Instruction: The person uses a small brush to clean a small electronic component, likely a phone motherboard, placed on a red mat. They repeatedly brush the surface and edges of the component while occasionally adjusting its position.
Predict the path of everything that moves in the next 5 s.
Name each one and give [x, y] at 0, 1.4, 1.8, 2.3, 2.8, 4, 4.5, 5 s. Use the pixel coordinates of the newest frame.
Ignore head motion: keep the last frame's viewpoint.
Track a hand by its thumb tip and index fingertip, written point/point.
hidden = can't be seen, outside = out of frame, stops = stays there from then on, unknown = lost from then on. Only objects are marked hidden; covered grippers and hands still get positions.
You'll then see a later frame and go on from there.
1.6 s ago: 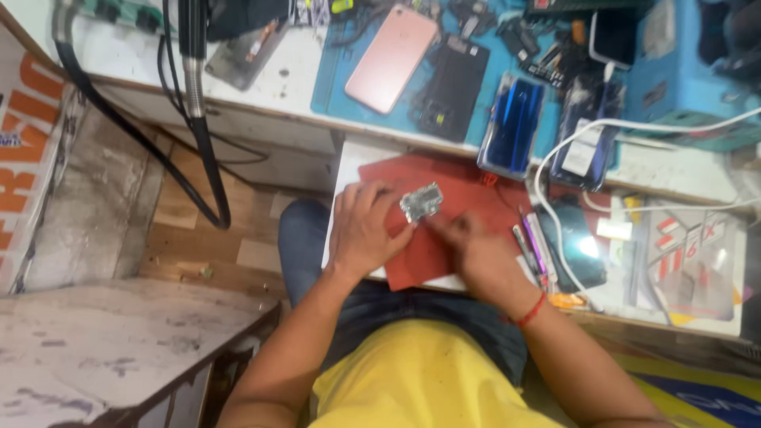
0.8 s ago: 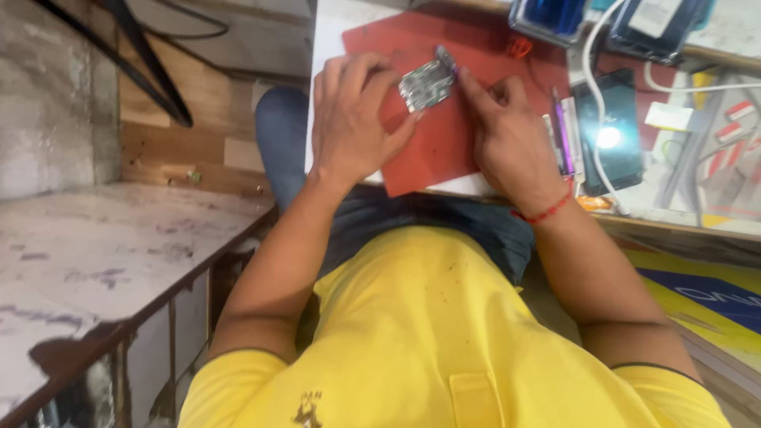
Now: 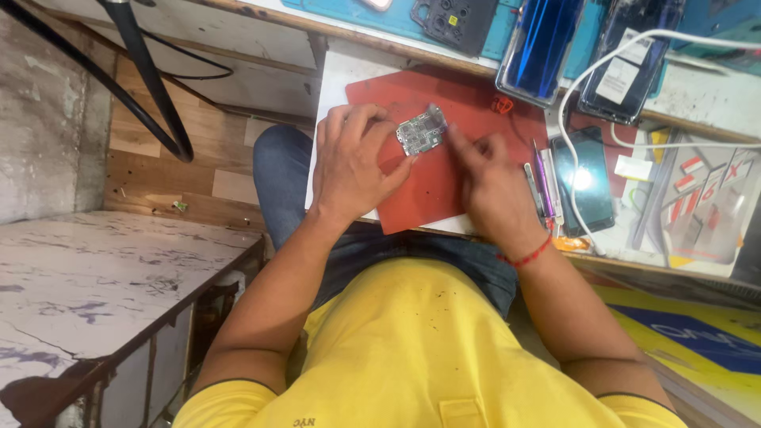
small purple-handled brush: [448, 127] [441, 139] [424, 155] [418, 143] [423, 148] [426, 149] [427, 153] [444, 140]
left hand: [410, 163]/[397, 129] [409, 165]/[395, 123] [411, 167]/[394, 112] stops
right hand: [472, 174]/[450, 136] [468, 177]/[441, 140] [456, 185]/[423, 147] [455, 181]/[421, 144] [464, 186]/[427, 152] [462, 188]/[432, 153] [463, 190]/[433, 154] [469, 174]/[445, 139]

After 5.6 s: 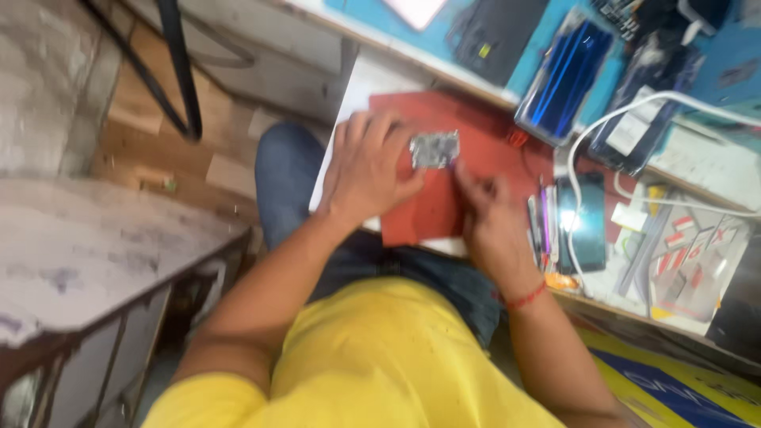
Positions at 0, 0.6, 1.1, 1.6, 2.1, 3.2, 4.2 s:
small purple-handled brush: [455, 162] [455, 149] [438, 160] [439, 163] [444, 168] [458, 147] [462, 145]
left hand: [420, 165]/[416, 118] [421, 170]/[415, 121] [418, 168]/[417, 121] [419, 168]/[415, 123] [419, 170]/[417, 125] [494, 320]/[502, 290] [411, 170]/[404, 120]
right hand: [473, 191]/[452, 150] [478, 195]/[455, 155] [469, 195]/[438, 161] [470, 202]/[440, 162] [460, 197]/[445, 155] [475, 192]/[463, 149] [478, 191]/[460, 148]

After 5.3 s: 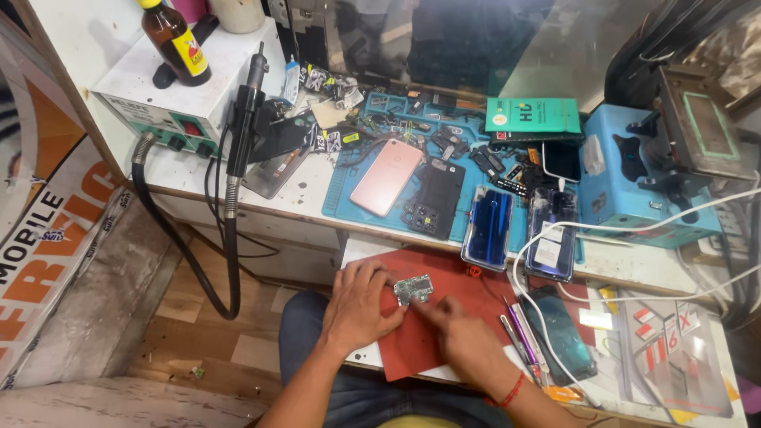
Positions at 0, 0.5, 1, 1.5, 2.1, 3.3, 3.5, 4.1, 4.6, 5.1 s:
small purple-handled brush: [413, 302] [417, 292] [418, 296] [419, 297] [427, 282] [426, 281] [428, 280] [420, 289] stops
gray Vivo phone with TVS lettering: hidden hidden hidden hidden hidden hidden hidden [343, 212] [355, 219] [362, 226]
left hand: [400, 313]/[388, 284] [402, 312]/[391, 282] [403, 314]/[394, 285] [404, 312]/[395, 282] [404, 272]/[384, 242] unknown
right hand: [446, 324]/[421, 296] [447, 319]/[423, 289] [442, 328]/[420, 299] [443, 323]/[424, 294] [442, 311]/[433, 285] [440, 308]/[432, 280] [441, 308]/[433, 281] [433, 314]/[426, 289] stops

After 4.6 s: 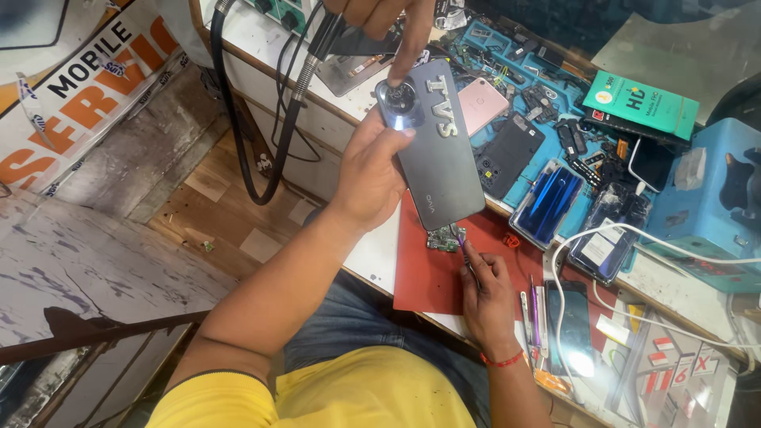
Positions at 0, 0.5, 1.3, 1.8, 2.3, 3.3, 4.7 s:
gray Vivo phone with TVS lettering: [430, 144] [434, 154] [417, 51] outside [538, 102] hidden hidden
left hand: [404, 130]/[417, 95] [410, 120]/[429, 101] [378, 23]/outside outside [427, 100]/[429, 96] [433, 254]/[427, 224] [435, 252]/[430, 222]

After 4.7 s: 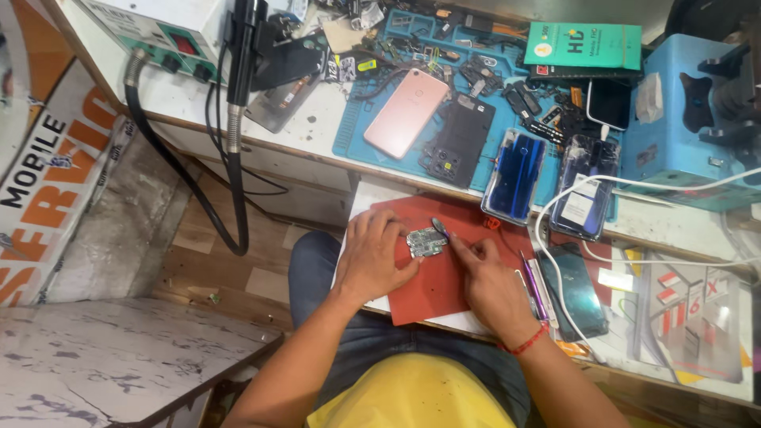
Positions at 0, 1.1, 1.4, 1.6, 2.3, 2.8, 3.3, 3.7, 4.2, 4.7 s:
small phone motherboard: [427, 241] [428, 245] [424, 255] [428, 249] [424, 247] [425, 245] [420, 264] stops
small purple-handled brush: [448, 237] [432, 253] [430, 254] [429, 255] [433, 248] [442, 246] [438, 265] [446, 243] stops
left hand: [418, 261]/[405, 233] [416, 259]/[403, 230] [420, 268]/[405, 229] [419, 263]/[407, 227] [417, 261]/[404, 231] [416, 265]/[403, 237] [418, 275]/[403, 237] [416, 275]/[400, 247] stops

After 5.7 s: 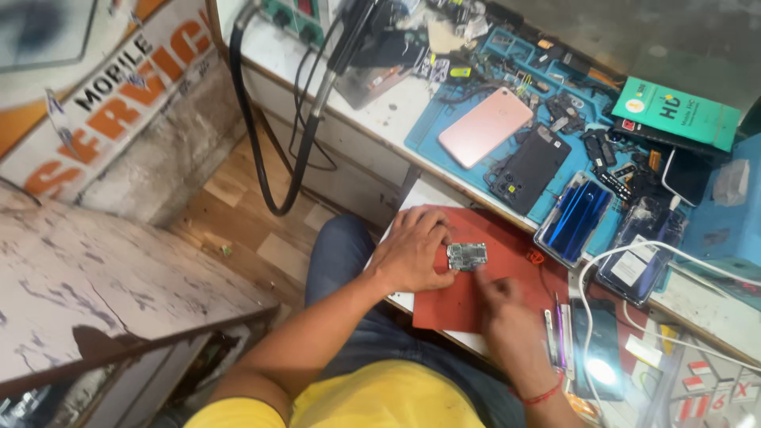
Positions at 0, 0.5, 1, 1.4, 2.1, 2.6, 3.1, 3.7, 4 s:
small purple-handled brush: [477, 270] [471, 286] [473, 273] [488, 257] [478, 252] [484, 261] [471, 268] [488, 259] [471, 267]
right hand: [488, 302]/[477, 269] [491, 321]/[480, 281] [496, 308]/[483, 272] [496, 304]/[481, 267] [488, 298]/[474, 262] [498, 304]/[484, 267] stops

